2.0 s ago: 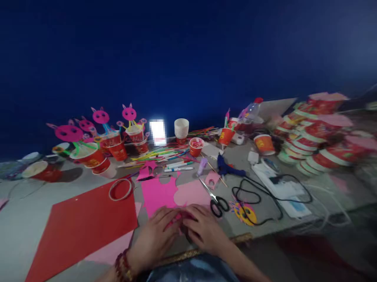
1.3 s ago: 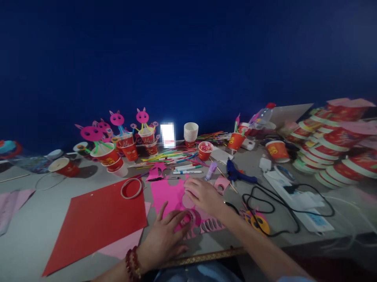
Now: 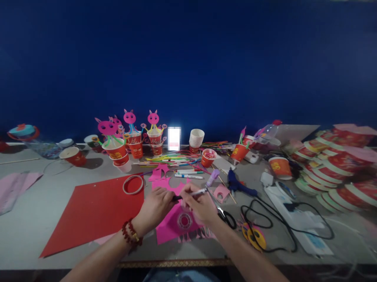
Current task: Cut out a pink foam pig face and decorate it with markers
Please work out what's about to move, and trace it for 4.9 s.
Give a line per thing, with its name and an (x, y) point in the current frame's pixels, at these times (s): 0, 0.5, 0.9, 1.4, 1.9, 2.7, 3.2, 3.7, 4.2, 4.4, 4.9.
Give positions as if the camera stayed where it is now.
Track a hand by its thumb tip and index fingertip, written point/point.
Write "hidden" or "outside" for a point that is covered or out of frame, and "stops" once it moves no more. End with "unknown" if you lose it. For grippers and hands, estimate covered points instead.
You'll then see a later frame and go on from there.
black and white pen: (193, 193) (270, 195) (211, 201) (197, 199) (189, 195) (210, 219) (216, 246) (202, 251) (213, 238) (213, 232) (213, 236)
black pen cap: (176, 198) (154, 204) (163, 189) stops
left hand: (175, 197)/(172, 199) (159, 201)/(157, 215) (169, 209)/(177, 198) (185, 244)/(191, 230) (186, 244)/(192, 227) (181, 237)/(191, 228) (174, 238)/(192, 229) (172, 238)/(192, 229) (172, 237)/(192, 229) (172, 238)/(193, 229) (178, 230)/(193, 231)
right hand: (184, 189)/(187, 197) (249, 180)/(248, 196) (200, 199)/(199, 203) (191, 203)/(189, 205) (186, 200)/(187, 203) (200, 217)/(201, 223) (201, 237)/(199, 242) (190, 243)/(189, 247) (201, 233)/(199, 238) (201, 229)/(201, 236) (203, 229)/(198, 223)

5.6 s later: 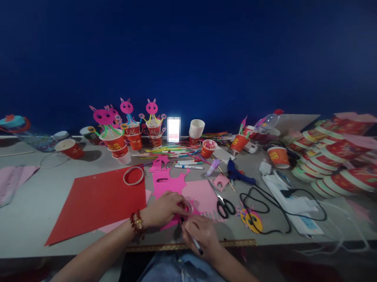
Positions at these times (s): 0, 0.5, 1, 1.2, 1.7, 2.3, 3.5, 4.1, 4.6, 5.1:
black and white pen: (194, 239) (197, 244) (203, 224) (203, 225) (203, 223) (180, 193) (172, 192) (180, 186) (191, 188) (206, 192)
left hand: (180, 213)/(192, 217) (180, 214)/(191, 216) (182, 218)/(192, 217) (181, 222)/(191, 215) (176, 235)/(188, 213) (183, 243)/(187, 214) (186, 246)/(186, 215) stops
right hand: (187, 230)/(185, 237) (190, 232)/(189, 239) (198, 214)/(189, 204) (196, 214)/(188, 205) (196, 213)/(188, 204) (178, 200)/(177, 203) (174, 203)/(177, 207) (180, 193)/(181, 197) (188, 193)/(186, 198) (199, 195)/(199, 201)

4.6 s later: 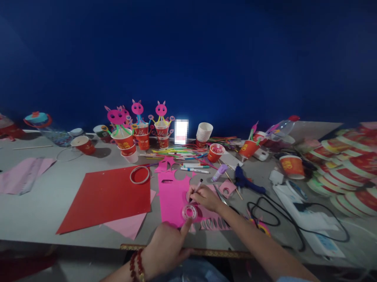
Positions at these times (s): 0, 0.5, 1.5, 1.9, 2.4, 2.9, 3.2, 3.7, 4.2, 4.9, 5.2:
black and white pen: (196, 191) (212, 197) (204, 224) (208, 209) (202, 191) (207, 195) (203, 198) (199, 198) hidden hidden hidden
black pen cap: (167, 181) (167, 181) (167, 181) (167, 181) (162, 183) (178, 185) (184, 194) (184, 201) hidden hidden hidden
small clear tape roll: (189, 212) (189, 212) (189, 212) (189, 212) (189, 212) (189, 212) (189, 212) (189, 212) (189, 212) (183, 199) (151, 168)
left hand: (189, 251)/(191, 216) (189, 250)/(191, 217) (192, 228)/(190, 237) (178, 210)/(170, 225) (163, 187)/(165, 187) (177, 186)/(178, 186) (180, 194)/(182, 194) (179, 200)/(181, 203) (176, 160)/(176, 162) (183, 203)/(186, 191) (154, 168)/(153, 158)
right hand: (193, 196)/(191, 201) (204, 200)/(203, 206) (193, 220)/(186, 213) (198, 202)/(193, 196) (194, 188)/(190, 187) (199, 191)/(197, 196) (197, 192)/(196, 199) (196, 191)/(197, 200) (206, 206)/(200, 202) (206, 219)/(200, 216) (202, 214)/(196, 206)

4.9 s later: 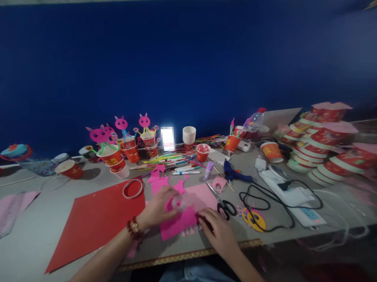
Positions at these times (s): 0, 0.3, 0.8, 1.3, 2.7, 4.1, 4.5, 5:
bright pink foam sheet: (174, 217) (174, 217) (174, 217) (171, 213) (147, 189) (125, 184) (139, 173) (141, 172)
small clear tape roll: (177, 203) (143, 179) (146, 178) hidden hidden hidden hidden hidden
black-handled scissors: (221, 204) (221, 204) (221, 204) (221, 204) (221, 205) (180, 190) (182, 188) (181, 187)
left hand: (178, 206)/(179, 194) (146, 179)/(144, 169) (150, 178)/(148, 167) (152, 184)/(153, 174) (165, 190)/(165, 203) (161, 192)/(165, 196) (165, 195)/(169, 201) unknown
right hand: (203, 218)/(197, 216) (198, 214)/(191, 207) (198, 213)/(193, 208) (199, 212)/(192, 206) (223, 204)/(226, 204) (181, 193)/(185, 195) stops

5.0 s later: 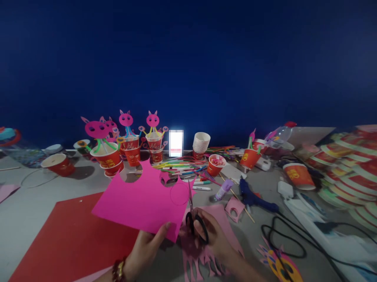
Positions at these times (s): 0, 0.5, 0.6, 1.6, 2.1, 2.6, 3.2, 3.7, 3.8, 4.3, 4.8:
right hand: (193, 219)/(193, 222) (191, 218)/(193, 222) (191, 218)/(193, 223) (189, 219)/(194, 224) (189, 219)/(194, 224) (189, 219)/(196, 225) (191, 218)/(197, 225) (190, 219)/(200, 226) stops

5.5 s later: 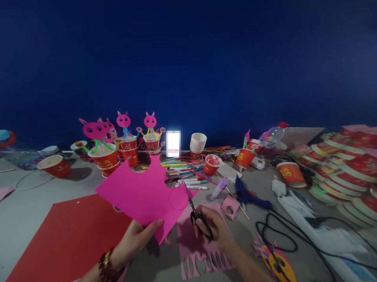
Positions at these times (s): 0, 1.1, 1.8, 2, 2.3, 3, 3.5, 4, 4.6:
bright pink foam sheet: (145, 194) (145, 191) (146, 187) (145, 187) (146, 187) (148, 184) (153, 187) (158, 189) (158, 189)
black-handled scissors: (194, 211) (195, 212) (196, 212) (196, 213) (196, 213) (196, 215) (197, 221) (196, 215) (196, 217)
left hand: (165, 218)/(168, 239) (161, 217)/(162, 236) (158, 213)/(159, 229) (157, 213)/(158, 230) (158, 212)/(158, 226) (154, 209)/(154, 218) (155, 210)/(154, 213) (156, 212)/(159, 207) (157, 213)/(158, 207)
right hand: (196, 218)/(200, 225) (197, 218)/(201, 226) (195, 219)/(203, 225) (196, 219)/(203, 225) (197, 219)/(203, 225) (196, 221)/(205, 226) (199, 229)/(206, 234) (197, 223)/(200, 228) (197, 225)/(202, 231)

